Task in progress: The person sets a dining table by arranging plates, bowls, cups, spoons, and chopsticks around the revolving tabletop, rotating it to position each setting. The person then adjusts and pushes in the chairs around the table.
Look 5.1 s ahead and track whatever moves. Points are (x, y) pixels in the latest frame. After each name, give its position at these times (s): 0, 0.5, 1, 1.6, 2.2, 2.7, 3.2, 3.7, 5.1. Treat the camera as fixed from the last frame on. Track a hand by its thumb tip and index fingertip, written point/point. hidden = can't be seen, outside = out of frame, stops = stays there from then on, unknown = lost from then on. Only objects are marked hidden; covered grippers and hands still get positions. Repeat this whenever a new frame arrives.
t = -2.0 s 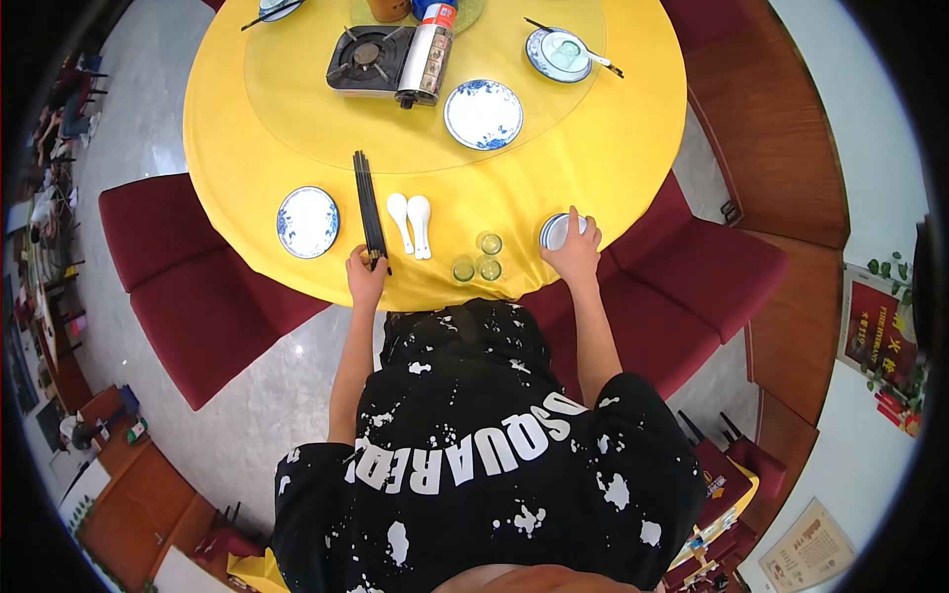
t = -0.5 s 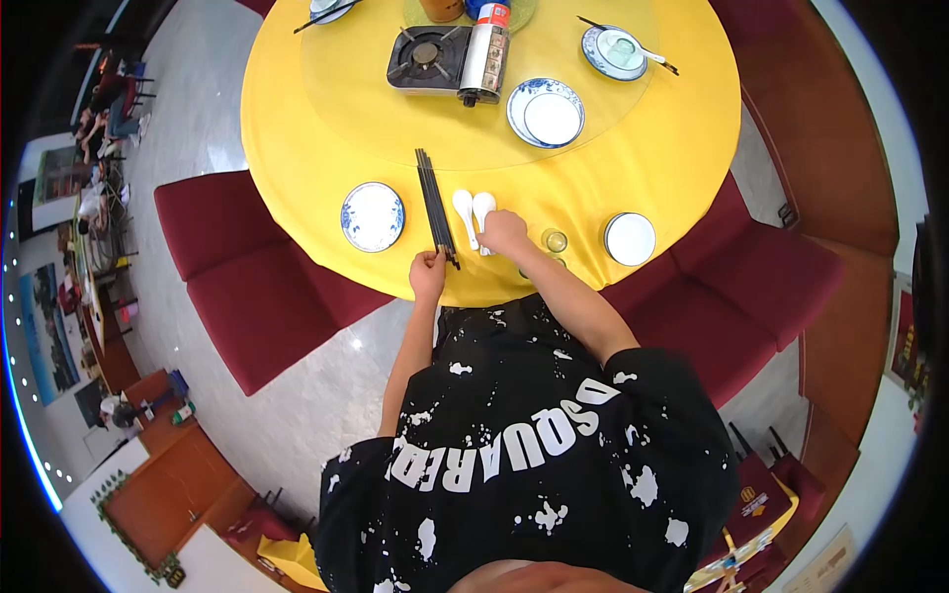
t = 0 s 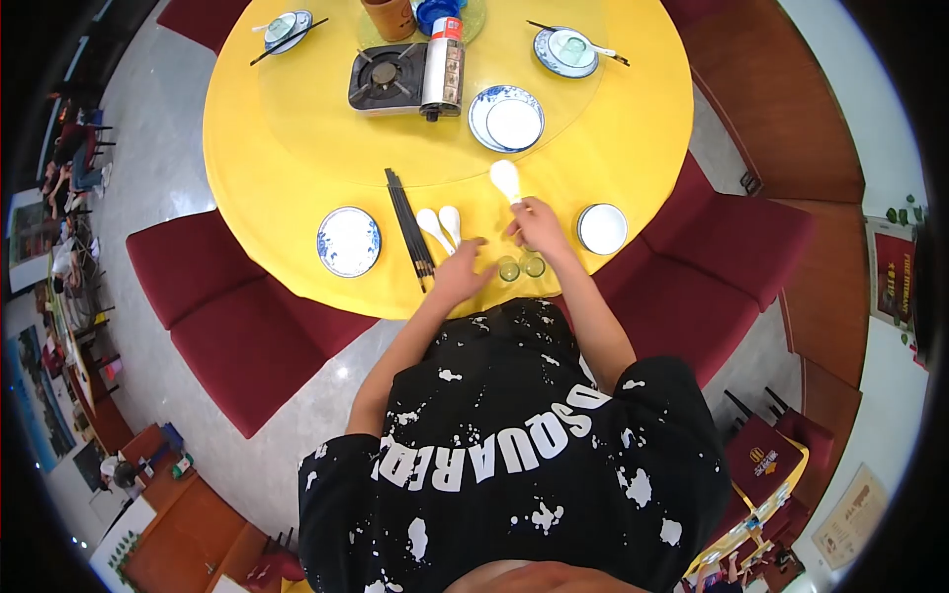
small white bowl: (513, 123) (513, 123) (513, 123) (513, 123) (513, 123) (513, 123) (513, 123) (513, 123) (520, 100)
white ceramic spoon: (509, 185) (531, 130) (542, 114) stops
small green glass cup: (509, 268) (504, 184) (534, 106) (521, 100) stops
pair of black chopsticks: hidden hidden hidden hidden (412, 227) (409, 240) (468, 201) (525, 164) (557, 99)
left hand: (487, 265)/(476, 246) (510, 199)/(498, 172) (527, 122)/(516, 100) (498, 175)/(482, 151) (425, 263)/(414, 266) (433, 266)/(434, 269) (476, 237)/(479, 229) (512, 208)/(509, 198) (500, 126)/(486, 114)
right hand: (515, 206)/(513, 212) (537, 143)/(542, 140) (534, 129)/(545, 116) (538, 135)/(555, 112) (432, 252)/(434, 238) (441, 272)/(443, 267) (491, 249)/(483, 256) (525, 228)/(513, 231) (559, 150)/(556, 146)

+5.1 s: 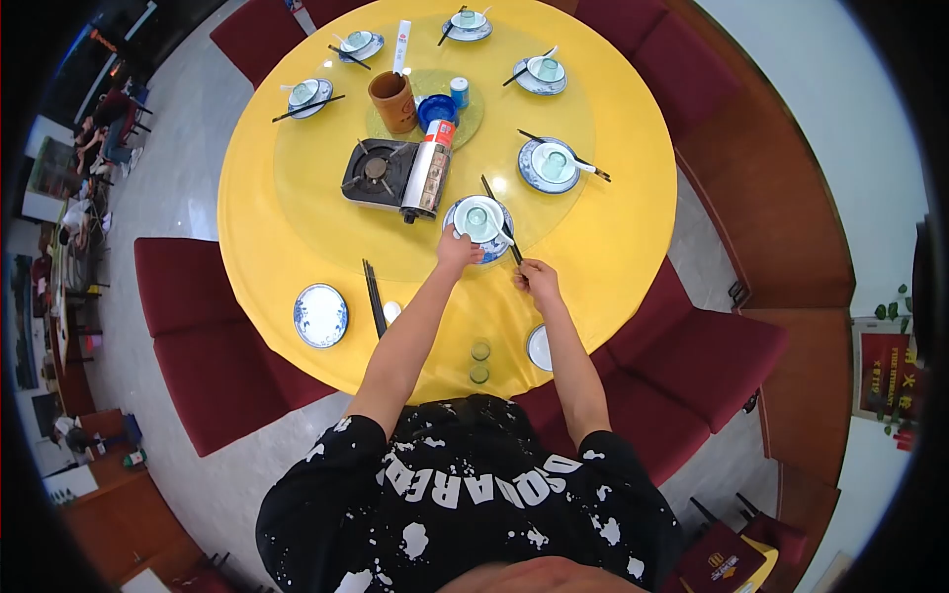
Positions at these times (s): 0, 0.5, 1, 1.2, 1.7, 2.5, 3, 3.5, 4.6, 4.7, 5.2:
blue-patterned plate: (479, 230) (477, 229) (467, 204) stops
small white bowl: (479, 219) (480, 231) (459, 210) stops
pair of black chopsticks: (504, 227) (503, 230) (466, 216) stops
blue-patterned plate: (320, 316) (320, 316) (320, 316) (320, 316) (320, 316) (320, 316) (320, 316) (297, 324) (294, 330) (305, 324) (405, 280)
left hand: (467, 237)/(459, 223) (467, 245)/(457, 232) (401, 288)/(381, 261) (407, 303)/(383, 269) (410, 304)/(396, 272) (399, 333)/(392, 297) (302, 364)/(260, 329) (299, 349)/(258, 316) (295, 351)/(266, 315) (303, 347)/(273, 308) (357, 289)/(356, 276)
right hand: (520, 266)/(519, 261) (526, 269)/(525, 264) (561, 299)/(561, 295) (552, 317)/(553, 312) (503, 361)/(539, 327) (480, 383)/(512, 349) (469, 388)/(502, 354) (472, 387)/(504, 355) (293, 324)/(300, 329) (305, 322)/(310, 324) (422, 286)/(422, 288)

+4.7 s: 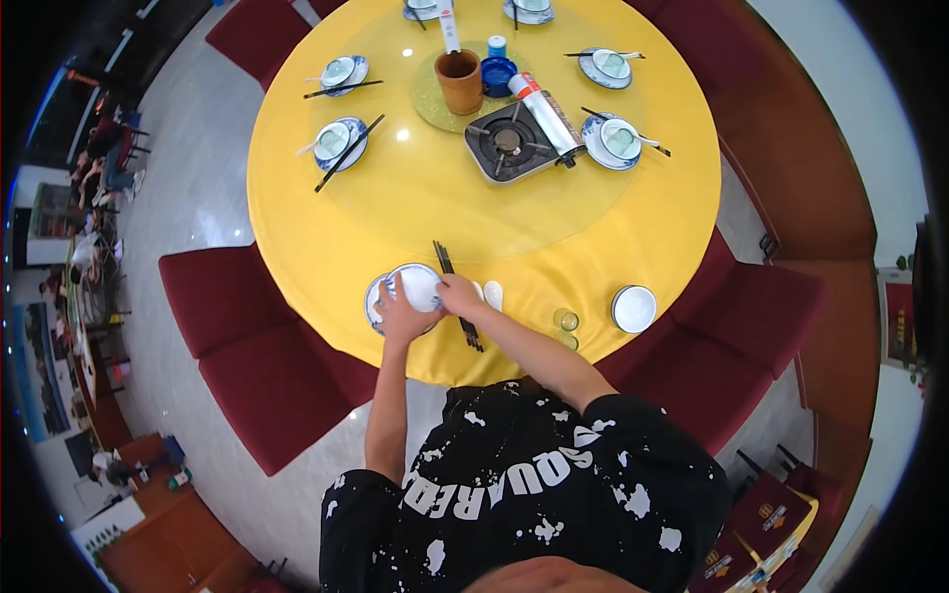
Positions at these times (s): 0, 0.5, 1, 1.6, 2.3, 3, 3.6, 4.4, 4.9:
blue-patterned plate: (414, 294) (524, 232) (528, 222) (532, 220) (532, 220) (532, 220) (532, 220) (532, 220) (541, 215)
small white bowl: (633, 308) (633, 308) (633, 308) (625, 302) (537, 225) (536, 226) (536, 226) (536, 226) (542, 221)
left hand: (441, 310)/(397, 273) (496, 240)/(486, 229) (500, 238)/(497, 224) (492, 311)/(486, 300) (473, 369)/(470, 360) (464, 339)/(463, 333) (495, 164)/(485, 159) (491, 252)/(482, 243) (545, 239)/(522, 238)
right hand: (438, 283)/(440, 285) (555, 233)/(552, 236) (561, 223)/(561, 219) (621, 322)/(649, 281) (532, 258)/(541, 205) (563, 137)/(572, 149) (564, 138)/(574, 145) (594, 219)/(601, 214) (605, 320)/(643, 285)

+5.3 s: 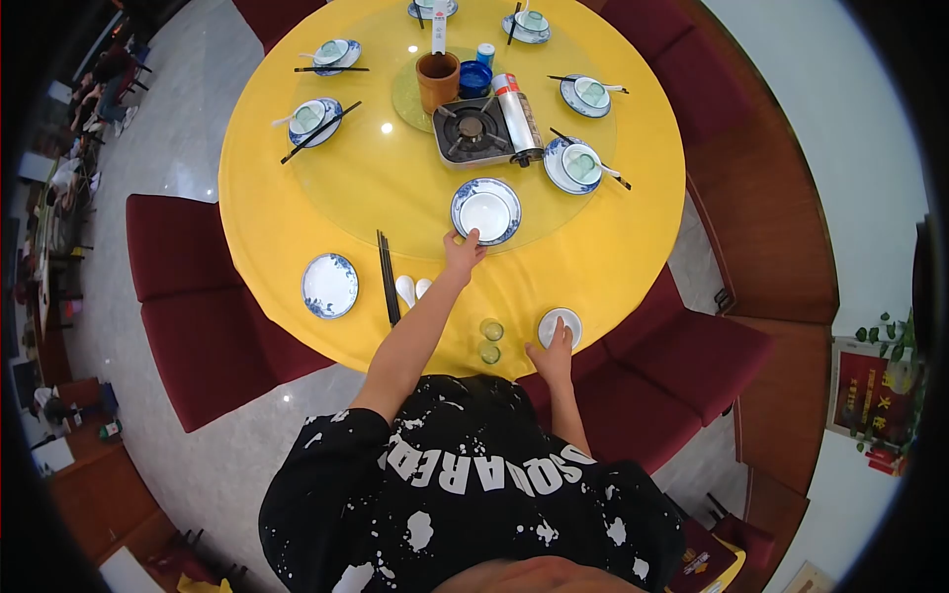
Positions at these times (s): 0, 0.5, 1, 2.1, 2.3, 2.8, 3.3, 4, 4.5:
white ceramic spoon: (423, 289) (423, 289) (419, 297) (498, 238) (503, 231) (507, 220) (507, 221) (503, 231) (503, 231)
small green glass cup: (488, 351) (488, 351) (488, 351) (494, 352) (478, 336) (487, 209) stops
left hand: (479, 229)/(460, 231) (393, 331)/(392, 325) (345, 367)/(347, 360) (495, 366)/(499, 341) (485, 351)/(479, 321) (498, 219)/(489, 193) (498, 217)/(491, 192) (476, 234)/(456, 204) (395, 321)/(382, 314)
right hand: (528, 346)/(564, 317) (482, 317)/(492, 309) (415, 325)/(427, 320) (511, 250)/(513, 251) (512, 243)/(516, 238) (517, 234)/(520, 228) (517, 238)/(518, 232) (500, 265)/(507, 251) (415, 334)/(429, 315)

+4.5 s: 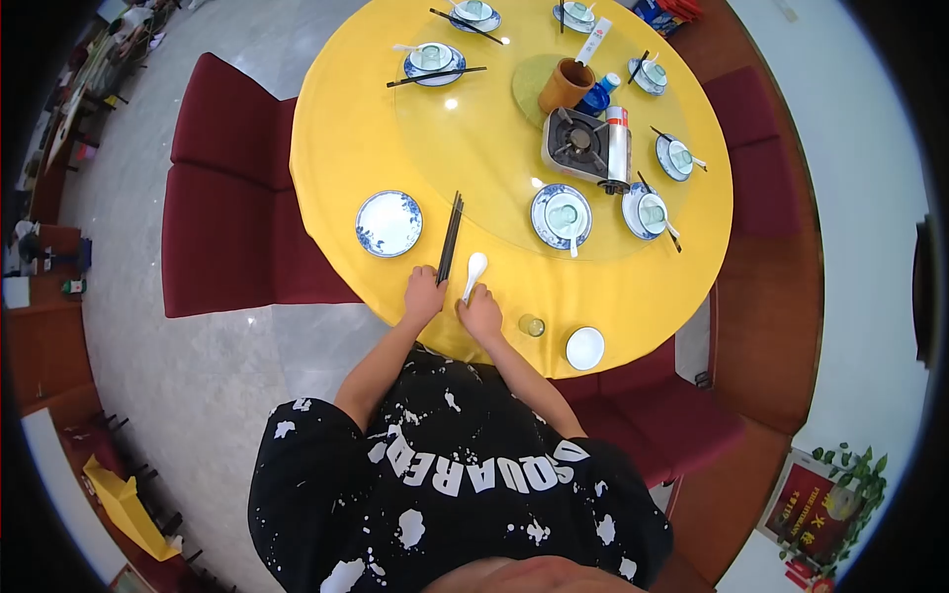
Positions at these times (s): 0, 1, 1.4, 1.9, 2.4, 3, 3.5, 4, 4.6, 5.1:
pair of black chopsticks: (451, 240) (458, 257) (524, 246) (586, 247) (581, 231) stops
white ceramic spoon: (474, 271) (474, 271) (474, 271) (474, 271) (474, 271) (474, 271) (471, 271) (484, 280) (499, 273) (469, 279)
left hand: (444, 283)/(432, 272) (460, 301)/(463, 306) (530, 296)/(531, 288) (514, 277)/(509, 270) (409, 289)/(406, 283) (380, 242)/(368, 240) (371, 254)/(362, 249) (375, 256)/(366, 250) (374, 256)/(365, 251) (451, 227)/(448, 193)
right hand: (459, 303)/(478, 290) (463, 310)/(453, 318) (531, 307)/(520, 320) (591, 283)/(579, 284) (580, 264)/(574, 268) (543, 299)/(545, 293) (457, 292)/(471, 295) (470, 302)/(477, 303) (493, 297)/(494, 297) (520, 310)/(524, 304)

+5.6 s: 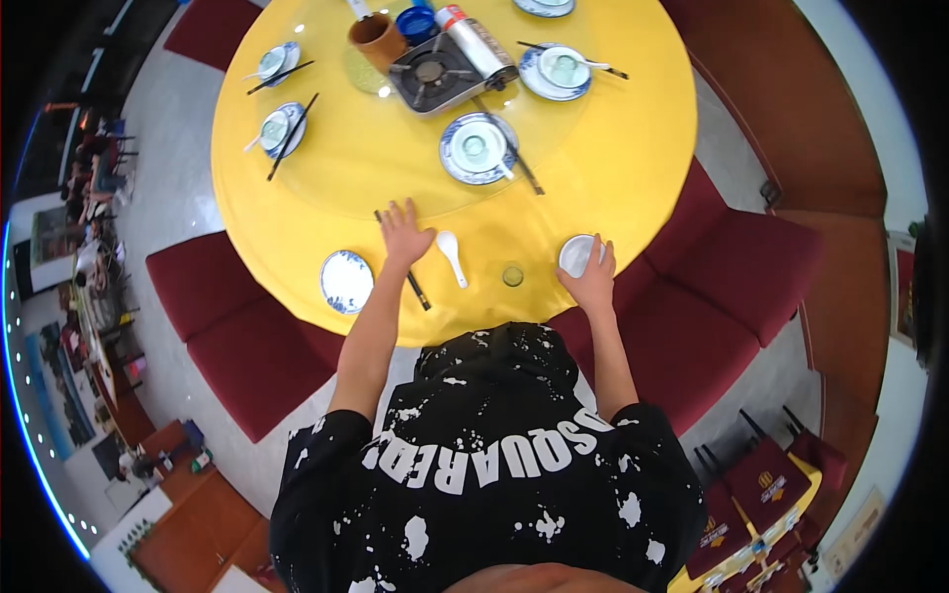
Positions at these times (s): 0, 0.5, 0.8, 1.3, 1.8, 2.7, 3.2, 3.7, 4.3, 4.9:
blue-patterned plate: (347, 282) (347, 282) (341, 285) (366, 275) (438, 189) (429, 188) stops
small white bowl: (580, 255) (565, 277) (565, 277) (565, 277) (565, 277) (487, 233) (419, 184) (427, 186) stops
white ceramic spoon: (451, 252) (451, 252) (451, 252) (451, 252) (451, 252) (451, 252) (451, 252) (451, 252) (426, 275) (454, 185)
pair of black chopsticks: (403, 262) (403, 262) (403, 262) (403, 262) (403, 262) (379, 288) (397, 315) (390, 270) (408, 189) (408, 192)
round glass turntable: (421, 74) (397, 76) (383, 97) stops
left hand: (428, 230)/(404, 199) (445, 244)/(434, 207) (338, 287)/(322, 280) (335, 304)/(329, 292) (403, 208)/(401, 199) (386, 320)/(379, 320) (400, 348)/(392, 349) (394, 299)/(394, 298) (415, 223)/(401, 214) (407, 236)/(402, 228)
right hand: (560, 270)/(600, 235) (503, 260)/(517, 235) (387, 292)/(391, 271) (378, 281)/(381, 269) (463, 194)/(465, 181) (466, 254)/(500, 212) (412, 214)/(417, 163) (471, 268)/(484, 246) (422, 297)/(433, 286) (454, 205)/(463, 200)

